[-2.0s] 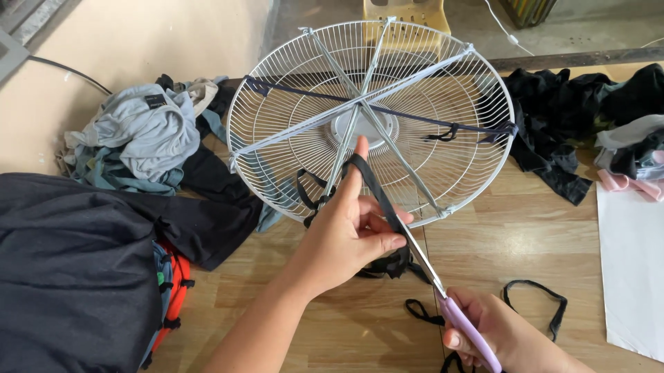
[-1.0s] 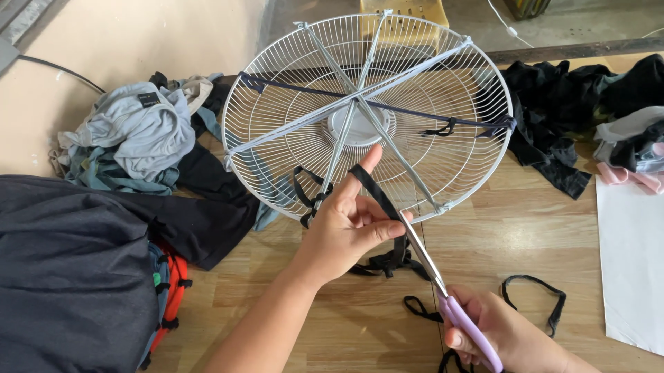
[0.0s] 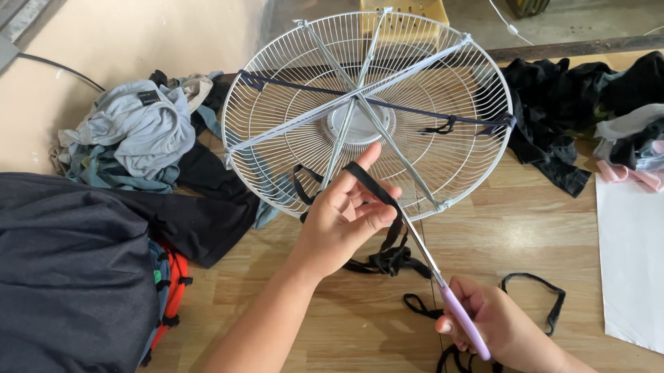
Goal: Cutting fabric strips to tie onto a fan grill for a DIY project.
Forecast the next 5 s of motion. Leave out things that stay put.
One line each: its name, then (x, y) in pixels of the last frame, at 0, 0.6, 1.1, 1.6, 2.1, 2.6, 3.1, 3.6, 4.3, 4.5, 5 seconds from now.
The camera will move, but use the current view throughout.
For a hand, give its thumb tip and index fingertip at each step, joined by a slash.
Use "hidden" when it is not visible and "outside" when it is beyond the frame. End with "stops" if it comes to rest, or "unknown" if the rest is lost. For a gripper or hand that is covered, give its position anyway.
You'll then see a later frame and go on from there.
purple-handled scissors: (443, 286) (442, 291) (451, 302) (449, 298) (445, 290) (446, 284) (445, 284) (444, 285) (442, 284) (441, 282) (443, 289)
long black fabric strip: (388, 201) (382, 205) (385, 207) (400, 218) (399, 215) (401, 208) (396, 200) (397, 199) (396, 200) (391, 198) (389, 201)
left hand: (394, 216)/(375, 146) (396, 221)/(382, 150) (399, 231)/(381, 145) (414, 245)/(404, 158) (416, 247)/(403, 158) (407, 230)/(399, 158) (404, 218)/(384, 148) (407, 222)/(381, 148) (403, 229)/(387, 151) (396, 210)/(386, 156) (395, 213)/(383, 152)
right hand: (436, 322)/(447, 314) (434, 328)/(453, 321) (465, 350)/(457, 340) (464, 346)/(441, 328) (457, 336)/(439, 320) (447, 325)/(441, 312) (447, 327)/(442, 319) (446, 328)/(444, 318) (441, 328)/(443, 318) (436, 326)/(445, 320) (442, 333)/(447, 325)

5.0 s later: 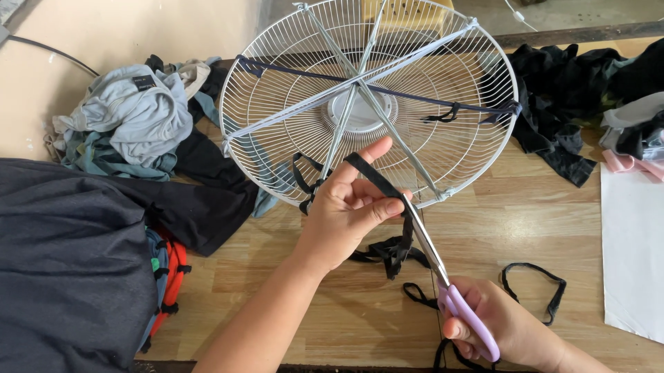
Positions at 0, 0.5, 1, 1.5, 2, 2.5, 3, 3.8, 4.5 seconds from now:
purple-handled scissors: (445, 283) (453, 295) (453, 293) (441, 272) (447, 290) (448, 287) (439, 277) (446, 282) (447, 285)
long black fabric strip: (392, 193) (385, 198) (392, 200) (387, 192) (395, 203) (400, 207) (390, 196) (400, 198) (400, 199)
left hand: (398, 205)/(387, 143) (394, 218)/(387, 137) (405, 227)/(401, 145) (396, 212)/(396, 150) (407, 228)/(411, 159) (411, 235)/(414, 158) (402, 209)/(401, 154) (407, 213)/(408, 150) (406, 213)/(404, 145)
right hand: (443, 327)/(448, 318) (482, 342)/(462, 336) (456, 331)/(456, 328) (436, 311)/(451, 306) (464, 337)/(449, 326) (460, 334)/(452, 329) (432, 318)/(451, 315) (451, 328)/(442, 318) (450, 327)/(450, 324)

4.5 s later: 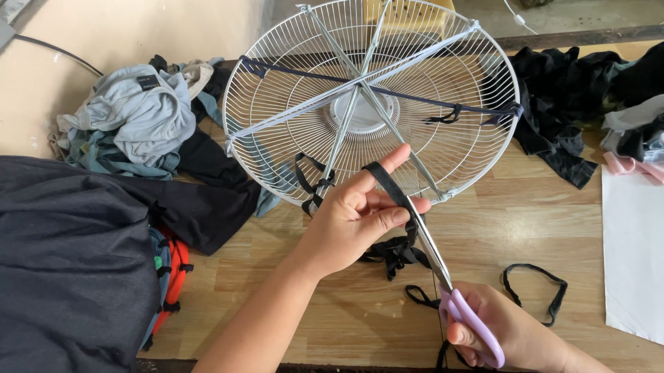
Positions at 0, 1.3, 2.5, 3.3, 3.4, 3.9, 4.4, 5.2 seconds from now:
purple-handled scissors: (448, 287) (445, 272) (449, 278) (449, 282) (452, 283) (451, 281) (451, 272) (490, 258)
long black fabric strip: (402, 201) (398, 191) (405, 195) (403, 193) (406, 200) (405, 201) (411, 206) (436, 179)
left hand: (408, 215)/(405, 147) (396, 199)/(398, 157) (402, 203)/(406, 161) (408, 213)/(403, 153) (411, 217)/(407, 155) (412, 223)/(414, 160) (403, 223)/(410, 227) (405, 219)/(418, 202)
right hand: (451, 328)/(451, 326) (437, 308)/(449, 302) (448, 320)/(446, 311) (450, 325)/(450, 320) (453, 325)/(447, 316) (451, 323)/(449, 313) (446, 311)/(454, 311) (499, 304)/(487, 302)

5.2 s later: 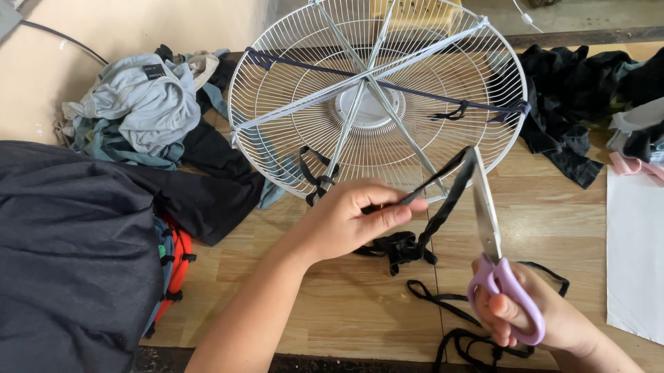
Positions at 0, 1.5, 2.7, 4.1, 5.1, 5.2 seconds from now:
purple-handled scissors: (493, 255) (480, 248) (464, 254) (472, 261) (471, 251) (534, 208)
long black fabric strip: (441, 174) (443, 184) (426, 171) (446, 173) (375, 167) (392, 200)
left hand: (408, 214)/(422, 198) (425, 162)/(441, 171) (417, 168)/(389, 134) (451, 202)/(423, 120) (341, 139)/(324, 131) (373, 161)/(364, 141)
right hand: (502, 301)/(488, 299) (475, 286)/(480, 282) (457, 286)/(454, 271) (462, 303)/(462, 291) (480, 295)/(470, 285) (491, 268)/(484, 257)

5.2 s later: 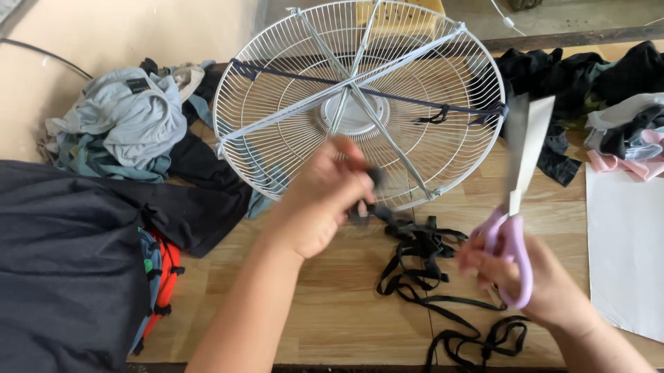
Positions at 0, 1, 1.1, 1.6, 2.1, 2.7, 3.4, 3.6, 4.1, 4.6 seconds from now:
purple-handled scissors: (513, 207) (563, 169) (561, 167) (547, 170) (490, 187) (418, 259) (405, 276) (406, 276) (404, 286) (405, 287)
long black fabric strip: (373, 202) (443, 222) (441, 228) (439, 243) (430, 248) (340, 166) (329, 176) (332, 175) (331, 179) (326, 173)
left hand: (354, 164)/(344, 144) (407, 234)/(396, 213) (412, 239)/(397, 231) (426, 270)/(433, 262) (428, 273)/(437, 237) (341, 183)/(311, 125) (328, 196)/(306, 138) (326, 194)/(305, 138) (329, 198)/(319, 134) (322, 194)/(311, 132)
right hand: (473, 267)/(467, 256) (488, 210)/(506, 194) (489, 206)/(505, 193) (472, 209)/(482, 189) (466, 241)/(464, 228) (430, 314)/(410, 284) (416, 324)/(406, 301) (418, 326)/(404, 301) (420, 340)/(407, 313) (426, 340)/(404, 311)

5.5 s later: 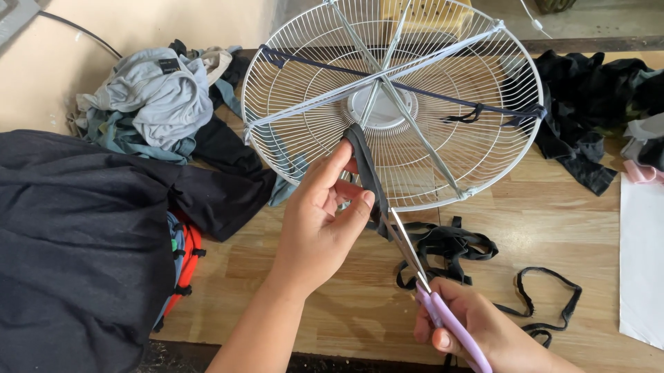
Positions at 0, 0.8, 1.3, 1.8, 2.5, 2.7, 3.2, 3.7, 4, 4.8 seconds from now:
purple-handled scissors: (425, 285) (433, 276) (436, 282) (434, 282) (433, 275) (432, 278) (437, 276) (432, 277) (437, 273) (439, 271)
long black fabric strip: (368, 174) (393, 185) (393, 182) (395, 182) (398, 185) (399, 184) (409, 192) (397, 186) (408, 189) (409, 195)
left hand: (372, 199)/(350, 141) (395, 211)/(377, 152) (398, 213)/(377, 153) (399, 212)/(379, 150) (401, 219)/(386, 159) (401, 219)/(386, 159) (415, 233)/(404, 170) (402, 212)/(391, 168) (411, 223)/(400, 169) (415, 233)/(411, 167)
right hand: (438, 340)/(416, 309) (435, 326)/(430, 310) (435, 331)/(430, 314) (434, 329)/(435, 320) (431, 322)/(434, 313) (427, 323)/(434, 314) (429, 319)/(433, 312) (425, 319)/(438, 315) (429, 315)/(439, 310) (434, 316)/(440, 311)

